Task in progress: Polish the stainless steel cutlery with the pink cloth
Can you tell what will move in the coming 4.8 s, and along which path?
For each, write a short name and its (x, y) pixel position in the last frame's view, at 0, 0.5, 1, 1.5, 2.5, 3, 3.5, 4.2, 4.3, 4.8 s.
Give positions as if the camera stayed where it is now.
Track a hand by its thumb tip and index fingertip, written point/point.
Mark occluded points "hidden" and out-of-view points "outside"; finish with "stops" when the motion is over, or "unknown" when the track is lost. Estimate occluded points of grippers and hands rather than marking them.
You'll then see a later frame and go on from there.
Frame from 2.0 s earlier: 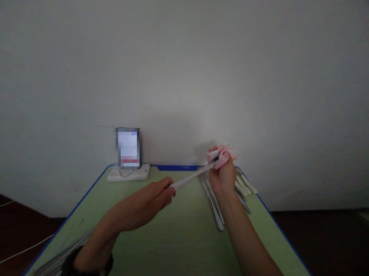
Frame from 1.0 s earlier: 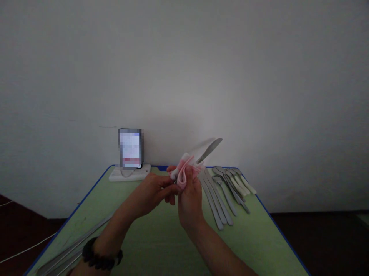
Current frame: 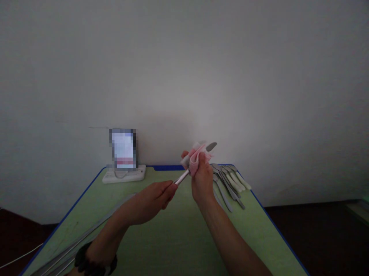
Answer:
stainless steel table knife: (187, 172) (187, 175) (186, 175) (190, 166) (141, 187) (139, 189) (139, 183) (141, 187) (140, 186) (137, 183)
pink cloth: (195, 157) (208, 157) (203, 157) (190, 159) (174, 208) (167, 206) (179, 203) (164, 205) (155, 205) (180, 201)
left hand: (179, 184)/(168, 201) (168, 192)/(155, 207) (173, 190)/(161, 205) (167, 179)/(162, 191) (101, 151)/(90, 173) (104, 151)/(92, 173) (87, 151)/(78, 173) (107, 155)/(98, 176) (124, 158)/(114, 177) (85, 151)/(75, 174)
right hand: (201, 152)/(189, 152) (213, 150)/(202, 150) (207, 150)/(195, 151) (193, 153)/(179, 162) (166, 203)/(178, 217) (160, 203)/(169, 219) (172, 201)/(180, 213) (159, 201)/(166, 209) (151, 198)/(158, 207) (173, 199)/(182, 210)

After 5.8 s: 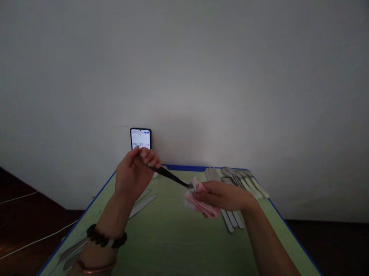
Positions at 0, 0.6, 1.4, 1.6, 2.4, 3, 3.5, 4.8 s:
stainless steel table knife: (168, 175) (212, 212) (209, 214) (212, 216) (203, 179) (199, 176) (193, 177) (195, 181)
pink cloth: (200, 199) (194, 211) (190, 212) (187, 204) (235, 157) (231, 150) (197, 166) (241, 158)
left hand: (143, 147)/(143, 159) (182, 193)/(176, 203) (178, 196)/(174, 202) (179, 187)/(178, 190) (196, 186)/(187, 200) (189, 181)/(181, 195) (189, 181)/(177, 196) (188, 186)/(182, 194)
right hand: (195, 195)/(204, 207) (190, 209)/(202, 214) (185, 211)/(198, 217) (183, 202)/(193, 210) (242, 147)/(234, 151) (244, 144)/(224, 143) (201, 157)/(190, 165) (250, 143)/(241, 151)

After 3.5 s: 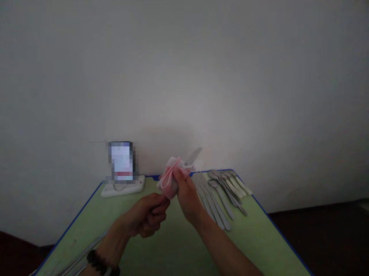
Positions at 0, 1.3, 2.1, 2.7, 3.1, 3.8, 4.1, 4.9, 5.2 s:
stainless steel table knife: (172, 186) (173, 190) (188, 184) (196, 163) (192, 181) (183, 181) (186, 188) (184, 187) (182, 185)
pink cloth: (174, 175) (215, 160) (209, 164) (183, 177) (201, 165) (186, 171) (204, 165) (192, 171) (185, 174)
left hand: (167, 191)/(156, 209) (165, 197)/(161, 206) (176, 201)/(175, 207) (181, 194)/(175, 211) (179, 201)/(165, 212) (180, 186)/(172, 201) (182, 194)/(172, 213) (178, 194)/(168, 210) (182, 192)/(171, 205)
right hand: (176, 165)/(167, 174) (220, 146)/(215, 154) (213, 151)/(210, 159) (188, 167)/(178, 180) (204, 154)/(199, 163) (194, 159)/(184, 169) (215, 152)/(207, 160) unknown

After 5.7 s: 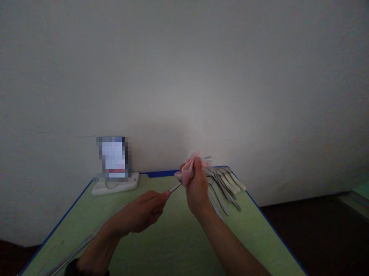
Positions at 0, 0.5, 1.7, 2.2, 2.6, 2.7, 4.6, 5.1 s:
stainless steel table knife: (176, 186) (176, 184) (188, 173) (180, 177) (180, 180) (176, 182) (180, 188) (174, 189)
pink cloth: (190, 169) (199, 162) (182, 172) (178, 176) (202, 164) (186, 171) hidden (193, 164)
left hand: (167, 190)/(156, 210) (168, 191)/(152, 213) (167, 200)/(163, 212) (171, 196)/(157, 211) (161, 194)/(154, 214) (167, 193)/(162, 208) (161, 212)/(148, 232) (155, 216)/(141, 235)
right hand: (198, 156)/(187, 166) (206, 152)/(192, 160) (190, 164)/(171, 171) (187, 165)/(175, 171) (205, 156)/(199, 160) (190, 163)/(182, 171) unknown

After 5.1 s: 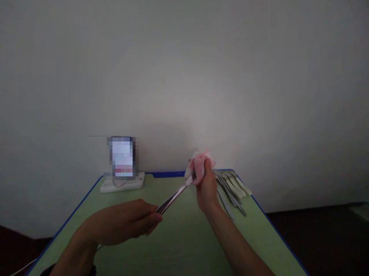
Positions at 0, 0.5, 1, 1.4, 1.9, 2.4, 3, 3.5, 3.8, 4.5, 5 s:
stainless steel table knife: (181, 190) (177, 191) (175, 189) (158, 223) (129, 193) (131, 205) (139, 201) (153, 206) (152, 192) (154, 196) (154, 197)
pink cloth: (199, 166) (188, 174) (172, 184) (152, 215) (170, 217) (164, 234) (163, 223) (168, 221) (181, 212) (184, 212) (187, 212)
left hand: (163, 216)/(149, 234) (166, 210)/(152, 228) (155, 177)/(154, 184) (144, 161)/(148, 168) (83, 163)/(74, 180) (87, 167)/(81, 187) (111, 167)/(98, 187) (127, 173)/(116, 194) (114, 165)/(103, 183) (109, 168)/(100, 189) (115, 165)/(103, 186)

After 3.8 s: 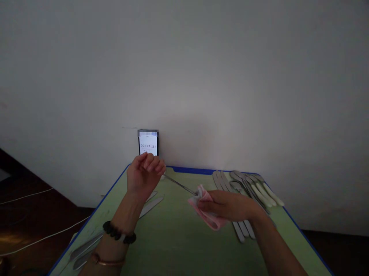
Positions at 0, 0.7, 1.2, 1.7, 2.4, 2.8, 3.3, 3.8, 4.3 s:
stainless steel table knife: (179, 184) (180, 188) (182, 189) (195, 192) (189, 198) (189, 195) (189, 192) (192, 190) (194, 188)
pink cloth: (207, 208) (210, 209) (213, 209) (221, 206) (207, 208) (201, 208) (206, 204) (196, 204) (218, 206)
left hand: (147, 155)/(139, 170) (143, 157)/(136, 175) (149, 155)/(140, 172) (175, 185)/(165, 197) (185, 195)/(172, 210) (194, 198)/(180, 208) (179, 184)/(165, 195) (189, 191)/(175, 201) (168, 172)/(161, 186)
right hand: (198, 204)/(211, 213) (199, 206)/(210, 213) (205, 204)/(211, 211) (210, 205)/(219, 209) (196, 209)/(203, 210) (193, 210)/(197, 208) (200, 205)/(204, 206) (190, 204)/(196, 201) (207, 202)/(215, 209)

